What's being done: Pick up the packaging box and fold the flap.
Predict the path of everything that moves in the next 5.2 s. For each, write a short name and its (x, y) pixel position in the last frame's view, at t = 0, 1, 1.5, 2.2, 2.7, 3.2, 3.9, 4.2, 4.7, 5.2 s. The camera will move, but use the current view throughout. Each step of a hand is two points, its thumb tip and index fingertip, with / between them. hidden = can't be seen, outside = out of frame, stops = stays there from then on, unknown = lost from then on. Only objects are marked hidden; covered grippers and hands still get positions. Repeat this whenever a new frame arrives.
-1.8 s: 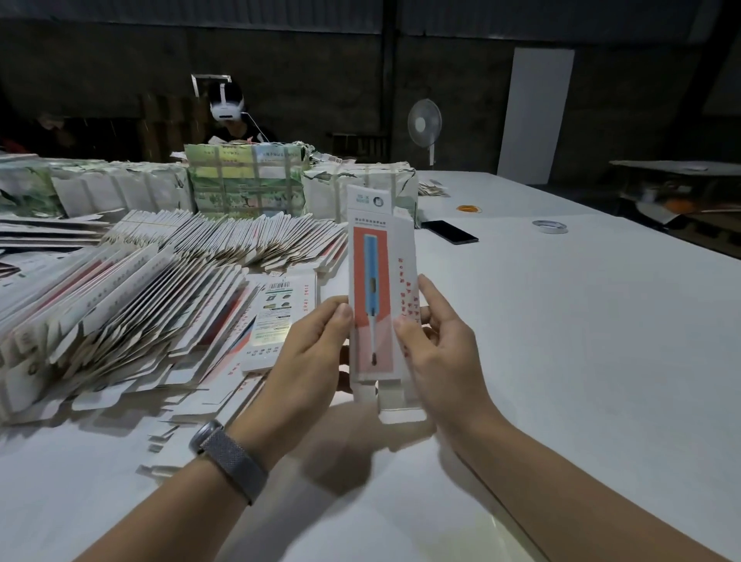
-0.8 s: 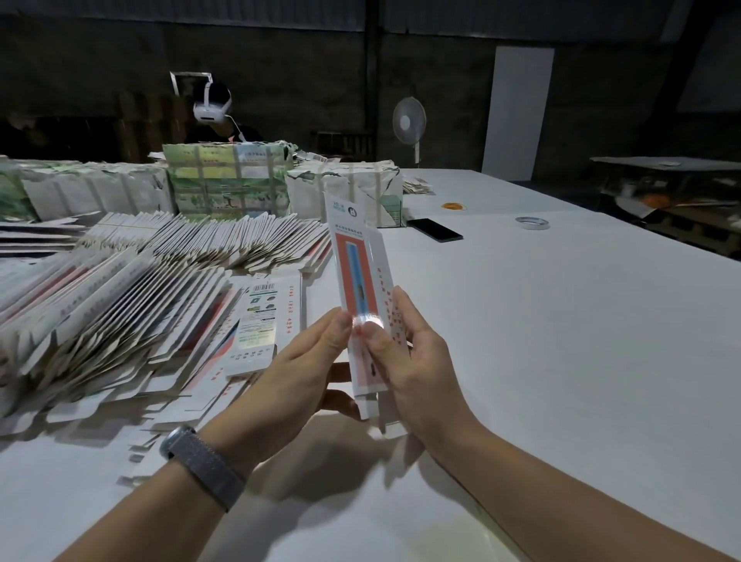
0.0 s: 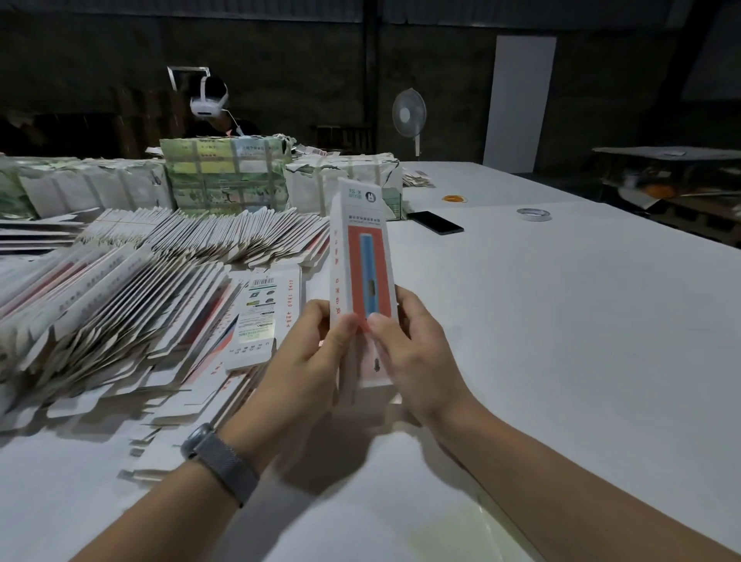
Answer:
white and coral toothbrush box: (364, 295) (368, 295) (366, 308) (384, 324) (362, 374) (368, 388) (380, 402) (377, 398) (380, 405) (379, 411)
left hand: (352, 311)/(349, 325) (403, 346)/(344, 268) (373, 351)/(366, 270) (371, 313)/(359, 242) (335, 298)/(329, 245) (337, 313)/(350, 276) (357, 323)/(365, 284) (356, 317)/(346, 272) (360, 324)/(357, 286) (364, 329)/(369, 291)
right hand: (368, 309)/(368, 282) (376, 294)/(365, 273) (356, 311)/(354, 284) (406, 285)/(393, 233) (375, 311)/(375, 240) (380, 326)/(364, 266) (392, 309)/(390, 288) (393, 307)/(405, 276) (394, 310)/(384, 273) (398, 289)/(393, 299)

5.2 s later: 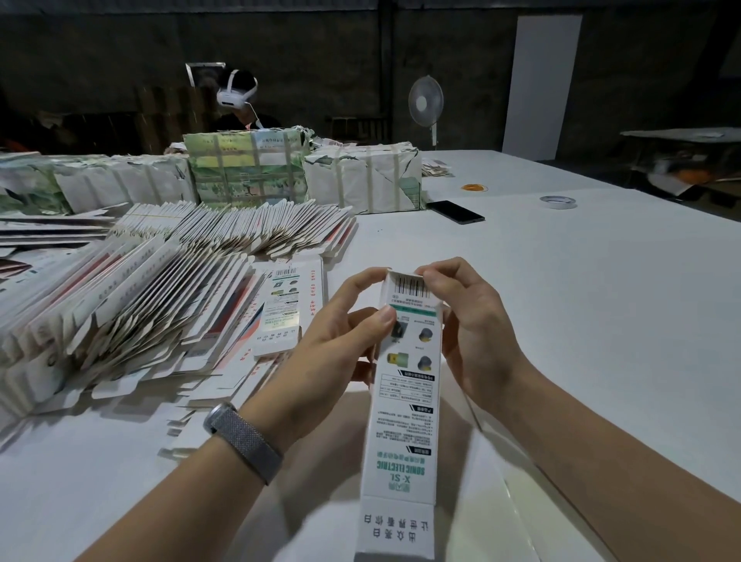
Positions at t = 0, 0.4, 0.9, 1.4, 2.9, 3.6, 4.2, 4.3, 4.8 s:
white and coral toothbrush box: (406, 396) (379, 406) (379, 409) (382, 413) (367, 422) (369, 405) (379, 404) (379, 403) (369, 409)
left hand: (391, 315)/(395, 278) (385, 314)/(400, 285) (384, 316)/(404, 287) (384, 319)/(411, 292) (396, 329)/(407, 280) (366, 309)/(374, 277) (376, 310)/(379, 277) (376, 310)/(382, 273) (373, 315)/(385, 275)
right hand: (425, 275)/(420, 285) (413, 295)/(409, 291) (413, 299)/(396, 300) (404, 289)/(402, 299) (428, 280)/(407, 297) (408, 296)/(408, 278) (414, 293)/(411, 281) (415, 294)/(413, 281) (411, 299)/(420, 290)

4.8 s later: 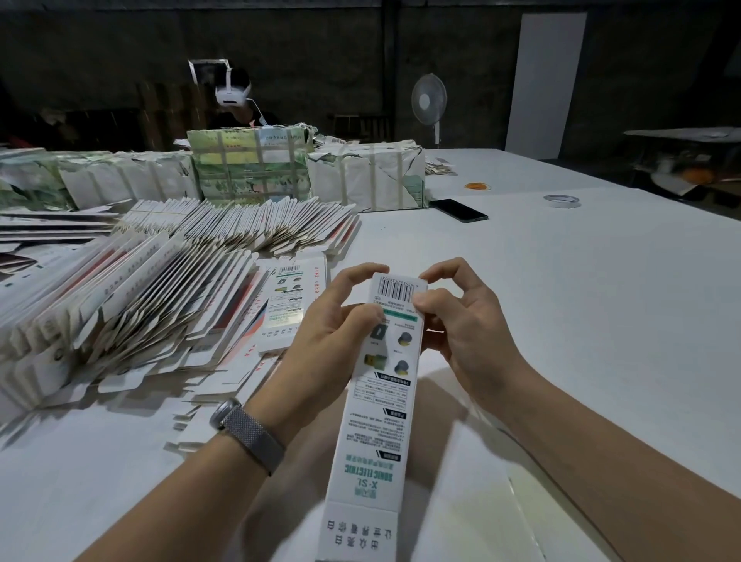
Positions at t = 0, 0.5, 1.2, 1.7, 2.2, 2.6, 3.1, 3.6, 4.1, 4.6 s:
white and coral toothbrush box: (380, 403) (378, 396) (383, 397) (406, 323) outside outside outside hidden hidden hidden
left hand: (378, 312)/(390, 273) (367, 306)/(389, 271) (371, 301)/(384, 274) (369, 276)/(347, 252) (385, 303)/(379, 269) (374, 347)/(396, 325) (389, 353)/(416, 347) (328, 325)/(316, 284) (327, 319)/(322, 292) (281, 283)/(291, 256)
right hand: (416, 297)/(425, 288) (410, 291)/(404, 281) (411, 285)/(403, 282) (375, 335)/(385, 262) (663, 323)/(675, 288) outside (598, 293)/(592, 292) (395, 333)/(382, 334) (407, 329)/(394, 335) (410, 329)/(395, 333)

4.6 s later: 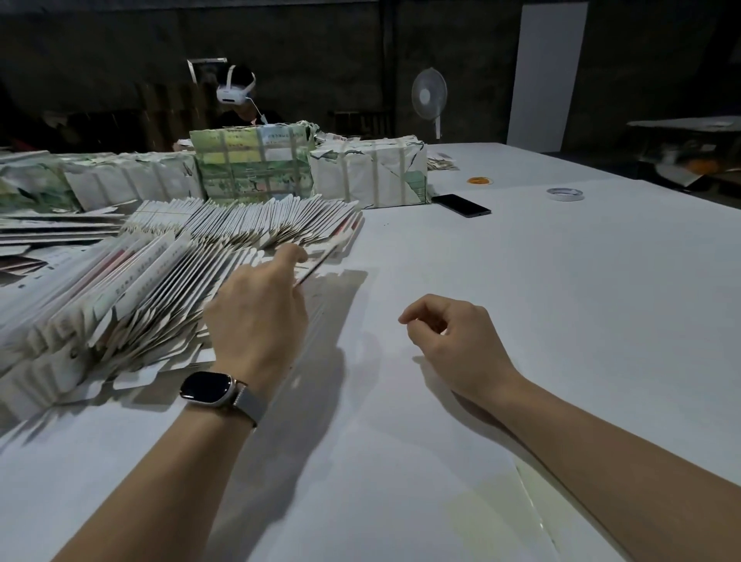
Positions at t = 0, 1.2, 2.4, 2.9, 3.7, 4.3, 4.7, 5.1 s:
white and coral toothbrush box: (295, 282) (384, 282) (407, 303) (408, 300) (421, 331) (413, 359) (421, 368) (425, 376)
left hand: (288, 280)/(297, 253) (413, 298)/(385, 254) (395, 296)/(413, 269) (380, 296)/(393, 267) (394, 291)/(401, 277) (377, 285)/(371, 252) (386, 292)/(389, 259) (391, 302)/(397, 267)
right hand: (416, 323)/(401, 327) (410, 291)/(392, 262) (406, 301)/(433, 255) (422, 288)/(417, 265) (421, 285)/(427, 232) (410, 313)/(409, 248) (421, 295)/(412, 253) (429, 294)/(414, 266)

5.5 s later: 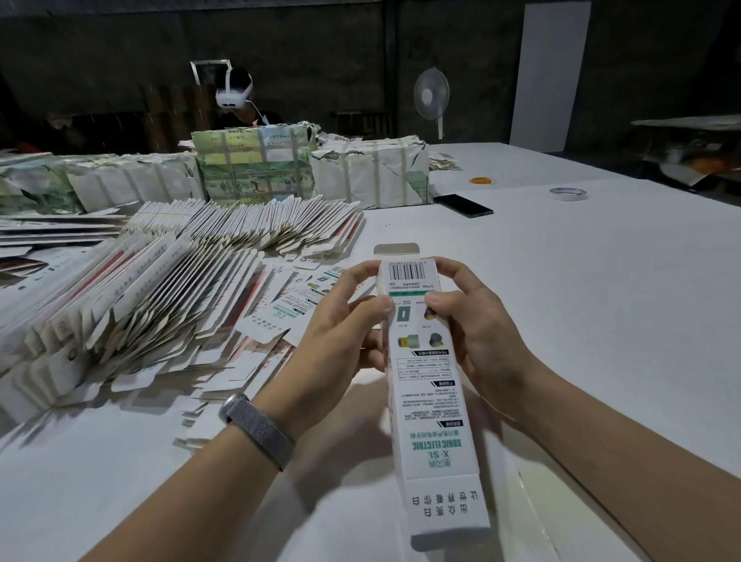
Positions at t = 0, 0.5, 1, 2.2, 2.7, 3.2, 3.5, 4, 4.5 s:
white and coral toothbrush box: (425, 380) (426, 389) (422, 386) (425, 401) (429, 405) (428, 408) (427, 409) (427, 415) (425, 415)
left hand: (389, 305)/(397, 274) (390, 307)/(401, 279) (389, 305)/(397, 277) (396, 312)/(408, 278) (408, 315)/(413, 277) (411, 319)/(419, 279) (411, 320)/(419, 281) (413, 325)/(415, 277) (413, 325)/(419, 274)
right hand: (429, 296)/(415, 271) (430, 300)/(418, 277) (428, 298)/(429, 272) (436, 287)/(434, 285) (429, 286)/(429, 291) (432, 287)/(431, 296) (432, 287)/(431, 298) (436, 283)/(438, 301) (438, 284)/(435, 298)

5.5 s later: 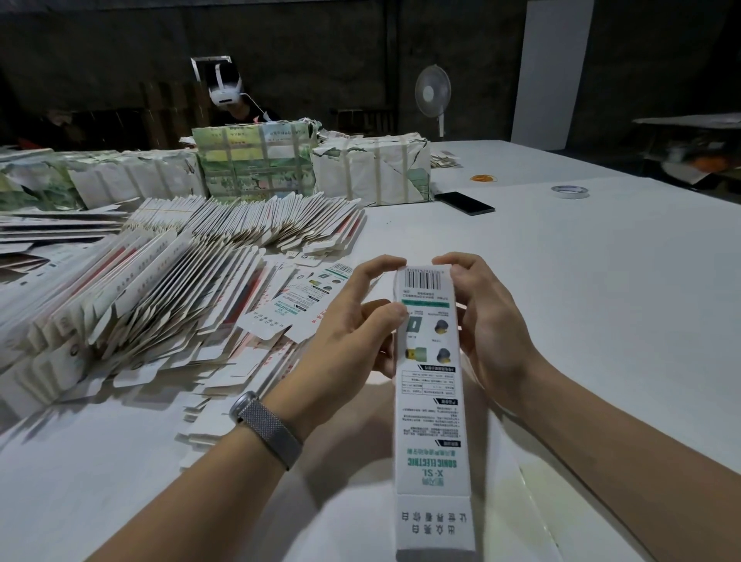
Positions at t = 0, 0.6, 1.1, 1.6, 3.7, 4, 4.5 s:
white and coral toothbrush box: (430, 394) (432, 389) (431, 388) (428, 388) outside outside hidden
flat white toothbrush box: (296, 301) (296, 301) (296, 301) (296, 301) (296, 301) (296, 301) (316, 299)
left hand: (405, 306)/(410, 267) (398, 305)/(406, 266) (397, 305)/(403, 268) (397, 306)/(405, 265) (374, 318)/(389, 299) (389, 327)/(415, 326) (326, 325)/(332, 296)
right hand: (453, 269)/(430, 273) (437, 272)/(434, 270) (438, 271)/(436, 271) (436, 272)/(430, 270) outside (478, 277)/(477, 271) (416, 311)/(407, 307)

